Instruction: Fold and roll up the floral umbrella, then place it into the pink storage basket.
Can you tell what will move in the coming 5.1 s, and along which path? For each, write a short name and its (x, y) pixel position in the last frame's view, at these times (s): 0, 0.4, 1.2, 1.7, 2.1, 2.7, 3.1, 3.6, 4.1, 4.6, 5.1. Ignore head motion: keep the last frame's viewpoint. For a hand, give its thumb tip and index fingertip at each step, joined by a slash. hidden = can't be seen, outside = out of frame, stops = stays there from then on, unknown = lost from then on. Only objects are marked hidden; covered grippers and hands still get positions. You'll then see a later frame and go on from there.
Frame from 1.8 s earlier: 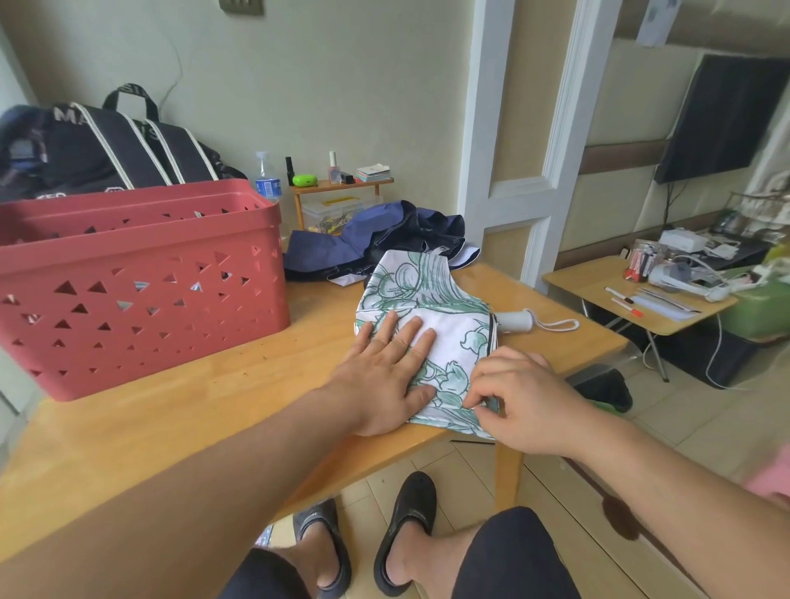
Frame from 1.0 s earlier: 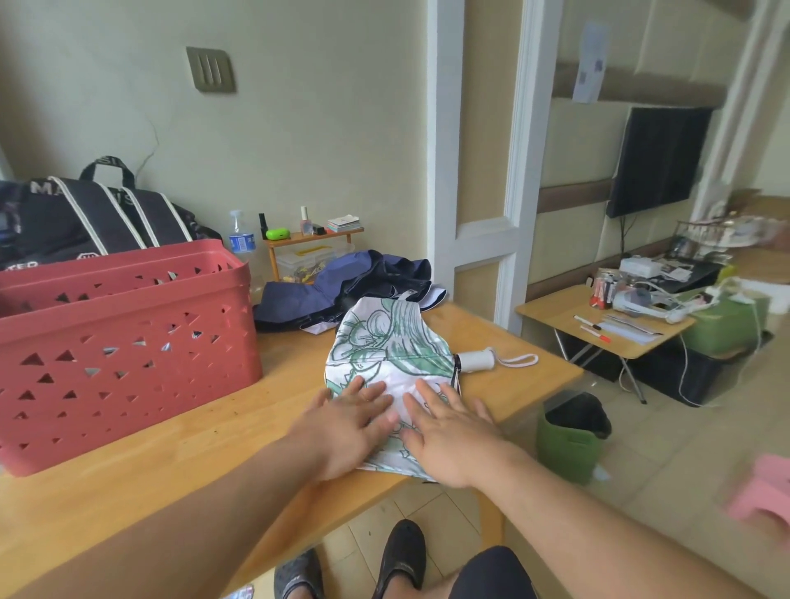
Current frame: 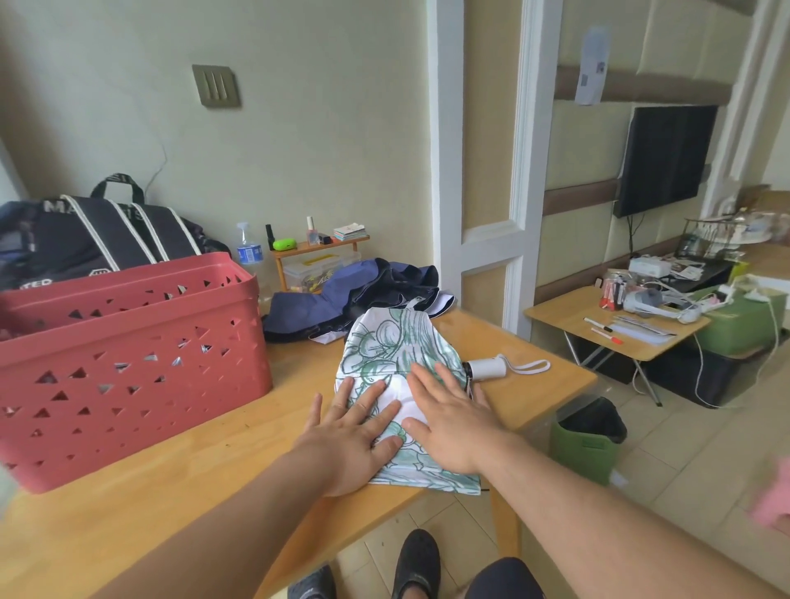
left hand: (399, 436)/(398, 398) (367, 443)/(377, 411) (378, 319)/(372, 317) (369, 346)/(357, 356) (358, 391)/(344, 381) (362, 391)/(346, 364) (355, 379)/(350, 359) (359, 400)/(351, 383) (372, 433)/(357, 435) (371, 442)/(355, 447) (391, 429)/(391, 391)
right hand: (403, 413)/(410, 370) (407, 418)/(407, 377) (408, 419)/(397, 384) (409, 413)/(406, 371) (433, 379)/(447, 352) (432, 414)/(429, 397) (437, 415)/(434, 404) (443, 419)/(446, 411) (467, 441)/(455, 455) (384, 428)/(391, 381) (392, 438)/(402, 392)

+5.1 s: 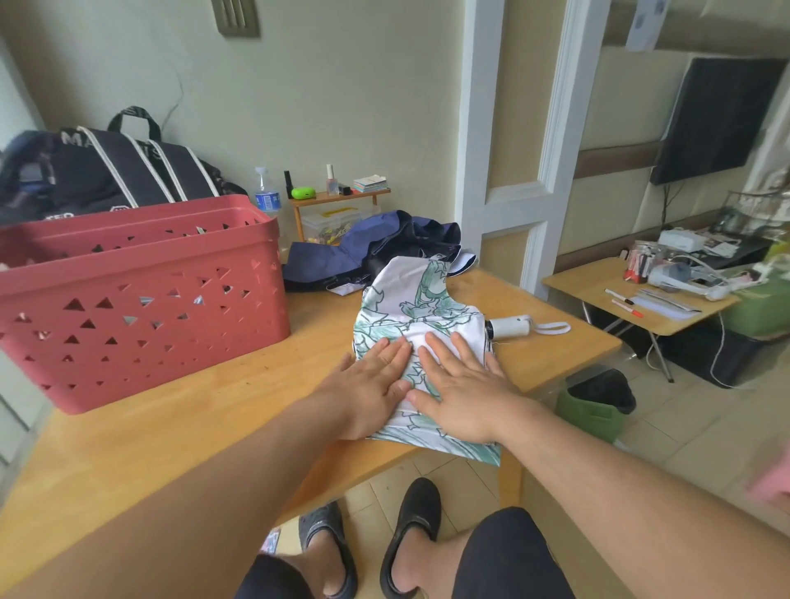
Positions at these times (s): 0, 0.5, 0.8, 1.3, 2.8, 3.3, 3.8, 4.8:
left hand: (409, 379)/(410, 342) (401, 393)/(405, 360) (402, 395)/(403, 362) (415, 380)/(404, 384) (411, 288)/(399, 266) (382, 272)/(372, 254) (394, 274)/(384, 248) (401, 300)/(393, 289)
right hand: (410, 387)/(421, 345) (472, 373)/(480, 379) (422, 386)/(413, 356) (430, 391)/(425, 358) (439, 372)/(422, 349) (439, 372)/(420, 351) (454, 342)/(461, 328) (473, 273)/(466, 256)

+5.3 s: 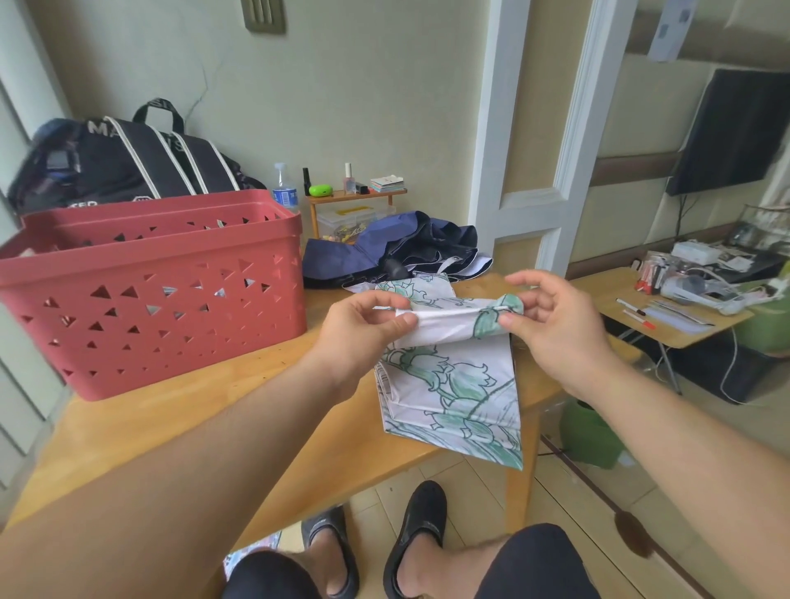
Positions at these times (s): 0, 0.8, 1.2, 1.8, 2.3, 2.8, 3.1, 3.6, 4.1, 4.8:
left hand: (415, 319)/(408, 307) (398, 379)/(414, 357) (400, 393)/(405, 389) (402, 401)/(404, 400) (418, 372)/(412, 363) (421, 407)/(416, 370) (424, 406)/(416, 368) (437, 392)/(426, 345) (441, 395)/(429, 348) (404, 290)/(390, 267)
right hand: (499, 320)/(504, 281) (503, 390)/(502, 390) (510, 405)/(483, 412) (429, 371)/(421, 356) (446, 394)/(445, 364) (455, 348)/(465, 350) (452, 397)/(459, 353) (456, 401)/(462, 354) (462, 389)/(463, 353) (465, 388)/(451, 356)

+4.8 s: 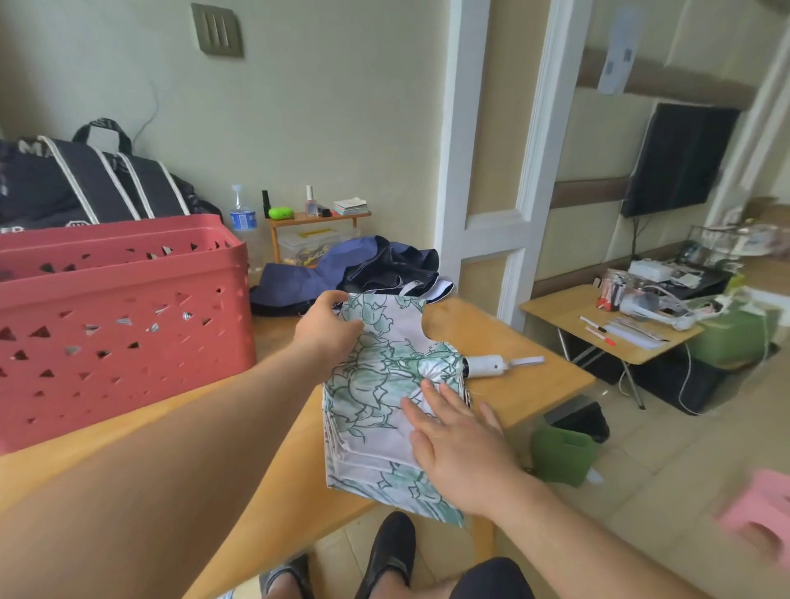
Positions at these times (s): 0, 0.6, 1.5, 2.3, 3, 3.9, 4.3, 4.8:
white and green floral umbrella: (395, 389) (395, 395) (398, 390) (399, 401) stops
left hand: (357, 320)/(343, 296) (357, 316)/(351, 293) (357, 300)/(362, 305) (372, 353)/(363, 337) (364, 400)/(356, 385) (364, 407)/(360, 374) (343, 358)/(351, 337) (363, 386)/(357, 367)
right hand: (418, 424)/(405, 390) (417, 424)/(406, 389) (435, 349)/(446, 318) (444, 344)/(447, 334) (445, 390)/(446, 382) (475, 406)/(459, 397) (461, 400)/(450, 394) (468, 398)/(453, 395)

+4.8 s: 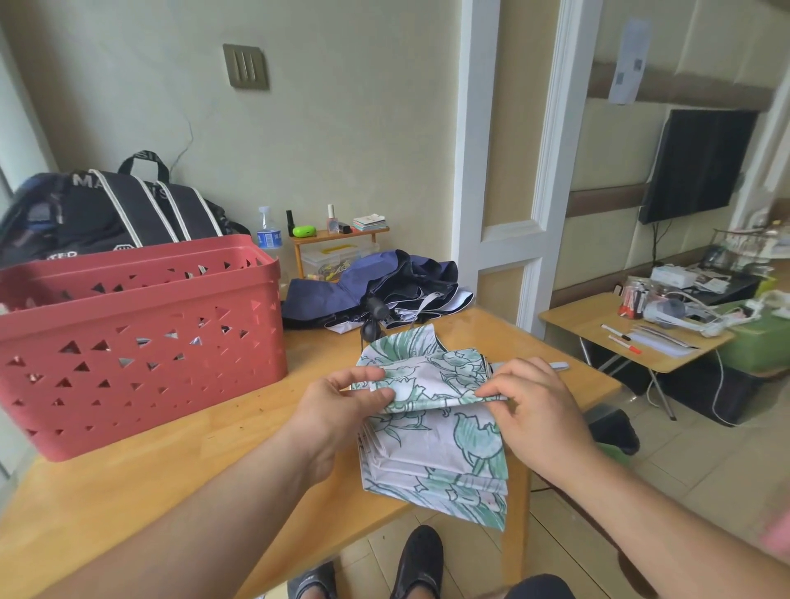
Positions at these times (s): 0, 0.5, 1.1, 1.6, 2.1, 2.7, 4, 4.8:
white and green floral umbrella: (431, 408) (429, 409) (430, 411) (427, 410) (424, 409) (427, 407) (432, 415) (436, 426)
left hand: (393, 392)/(387, 375) (383, 414)/(388, 398) (422, 420)/(419, 403) (411, 458)/(406, 436) (413, 444)/(415, 401) (412, 408)/(390, 418) (393, 377)/(387, 369) (393, 399)/(390, 384)
right hand: (495, 404)/(480, 401) (487, 425)/(465, 416) (467, 414)/(456, 428) (430, 431)/(433, 380) (442, 436)/(442, 391) (440, 428)/(433, 389) (448, 416)/(449, 396) (471, 422)/(464, 392)

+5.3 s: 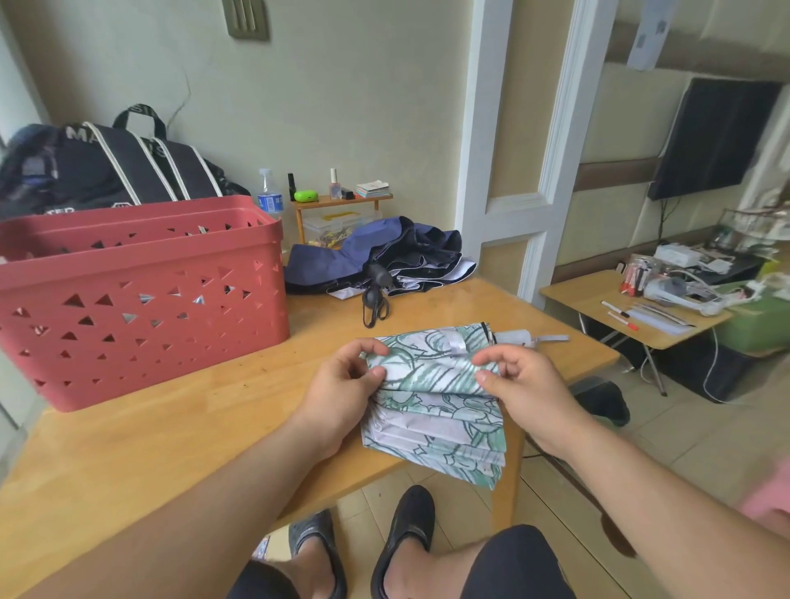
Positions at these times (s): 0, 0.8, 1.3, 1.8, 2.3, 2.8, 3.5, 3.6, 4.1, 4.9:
white and green floral umbrella: (434, 388) (433, 392) (434, 389) (431, 392) (432, 392) (429, 390) (429, 396) (430, 396) (418, 374) (295, 334)
left hand: (382, 370)/(390, 356) (397, 389)/(402, 376) (425, 404)/(425, 375) (401, 423)/(415, 398) (407, 427)/(418, 393) (431, 365)/(423, 331) (432, 380)/(402, 360) (433, 379)/(402, 360) (423, 364)/(390, 334) (275, 351)/(256, 308)
right hand: (473, 372)/(466, 358) (473, 406)/(466, 409) (473, 399)/(468, 395) (454, 418)/(451, 406) (467, 354)/(451, 356) (488, 385)/(447, 366) (429, 365)/(421, 334) (433, 371)/(431, 342) (435, 356)/(452, 326) (358, 324)/(318, 255)

